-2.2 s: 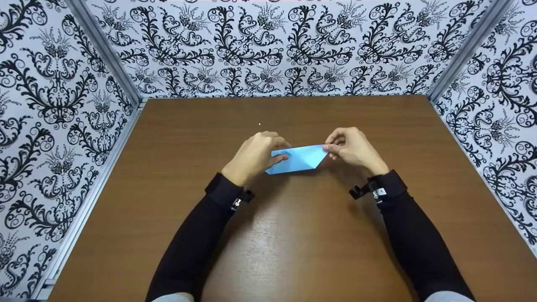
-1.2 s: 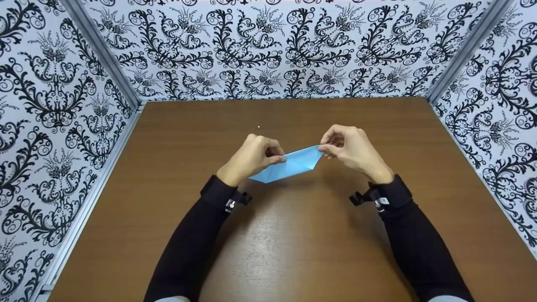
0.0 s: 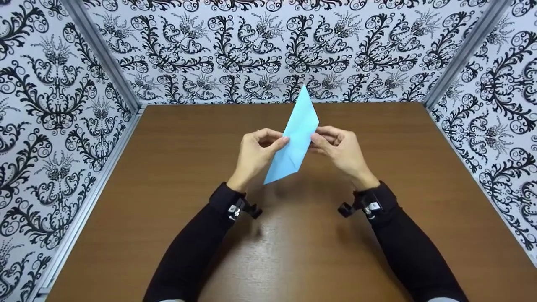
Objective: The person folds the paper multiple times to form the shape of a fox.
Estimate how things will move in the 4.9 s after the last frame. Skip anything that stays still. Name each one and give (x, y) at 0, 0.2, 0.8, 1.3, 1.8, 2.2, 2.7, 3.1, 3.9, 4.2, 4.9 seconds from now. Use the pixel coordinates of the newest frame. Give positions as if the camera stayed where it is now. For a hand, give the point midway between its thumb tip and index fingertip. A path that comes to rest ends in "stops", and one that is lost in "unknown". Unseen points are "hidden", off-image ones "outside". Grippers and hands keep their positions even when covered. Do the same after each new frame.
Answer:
folded light blue paper: (297, 139) (301, 142) (308, 150) (303, 148) (299, 140) (294, 137) (288, 131) (288, 130) (292, 137) (294, 144) (294, 159)
left hand: (289, 141) (294, 144) (302, 153) (299, 148) (292, 142) (288, 138) (281, 133) (281, 133) (285, 140) (287, 144) (290, 153)
right hand: (312, 136) (314, 135) (319, 133) (314, 137) (306, 144) (302, 149) (297, 156) (298, 156) (312, 135) (316, 131) (318, 131)

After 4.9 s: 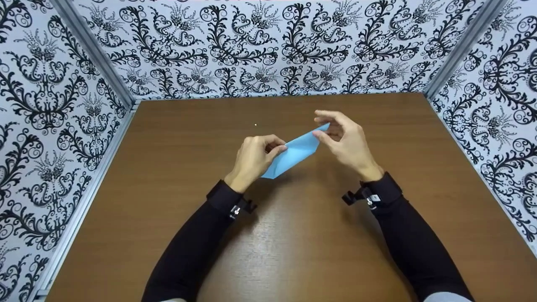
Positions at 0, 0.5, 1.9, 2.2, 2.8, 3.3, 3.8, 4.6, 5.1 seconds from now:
folded light blue paper: (293, 154) (290, 163) (291, 167) stops
left hand: (288, 148) (289, 155) (287, 173) (286, 174) stops
right hand: (317, 126) (310, 152) (314, 159) (316, 160) (322, 159) (323, 160) (317, 163) (306, 172) (303, 180)

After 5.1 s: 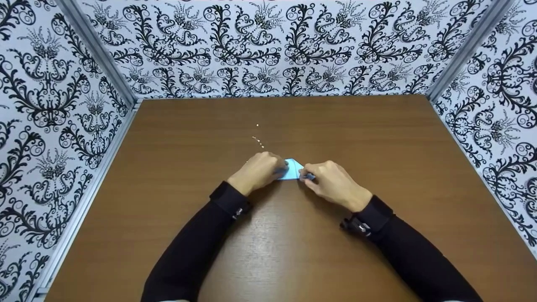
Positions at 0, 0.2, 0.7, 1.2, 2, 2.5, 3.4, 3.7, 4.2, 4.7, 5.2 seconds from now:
right hand: (305, 181) (303, 184) (302, 186) (301, 188) (300, 190) (298, 192) (300, 165) (298, 165) (299, 166) (303, 170) (310, 175)

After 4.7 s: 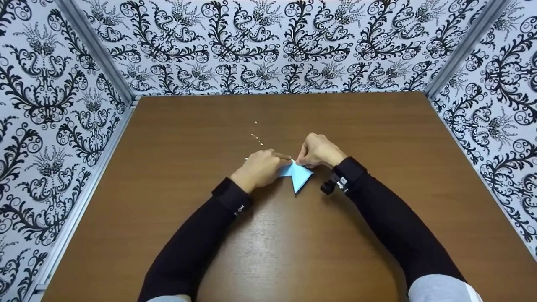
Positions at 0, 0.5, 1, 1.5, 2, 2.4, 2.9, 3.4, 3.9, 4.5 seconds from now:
folded light blue paper: (295, 172) (296, 172) (295, 172) (296, 172) (295, 172) (294, 172) (292, 172) (290, 170) (284, 167) (284, 168)
left hand: (288, 168) (287, 169) (287, 169) (288, 169) (288, 168) (287, 169) (288, 169) (286, 169) (271, 162) (261, 167)
right hand: (301, 167) (308, 172) (315, 176) (318, 178) (317, 161) (301, 168) (298, 172) stops

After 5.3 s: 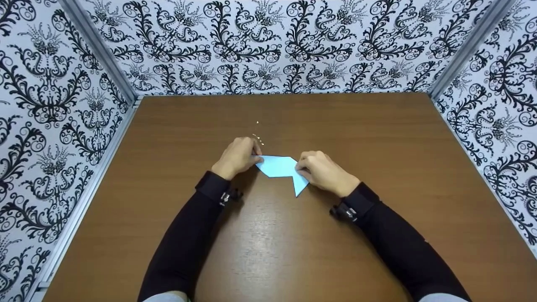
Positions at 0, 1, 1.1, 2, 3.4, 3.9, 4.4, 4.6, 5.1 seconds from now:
folded light blue paper: (284, 168) (290, 171) (290, 171) (294, 175) stops
left hand: (263, 161) (283, 171) (284, 173) (290, 180) (290, 183) (287, 176) (288, 167) stops

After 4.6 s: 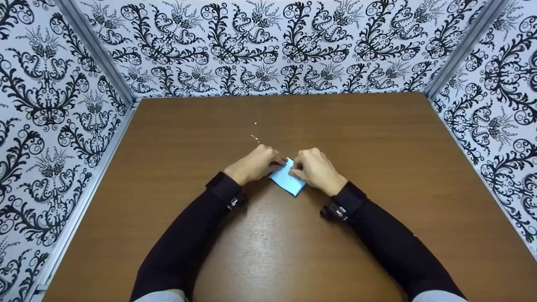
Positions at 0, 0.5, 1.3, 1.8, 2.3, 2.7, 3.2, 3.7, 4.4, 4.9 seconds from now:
left hand: (287, 168) (285, 170) (278, 177) (272, 183) (266, 188) (269, 187) (290, 198) stops
right hand: (293, 175) (292, 174) (292, 174) (292, 174) (292, 174) (292, 174) (292, 174) (292, 175) (292, 163) (289, 162)

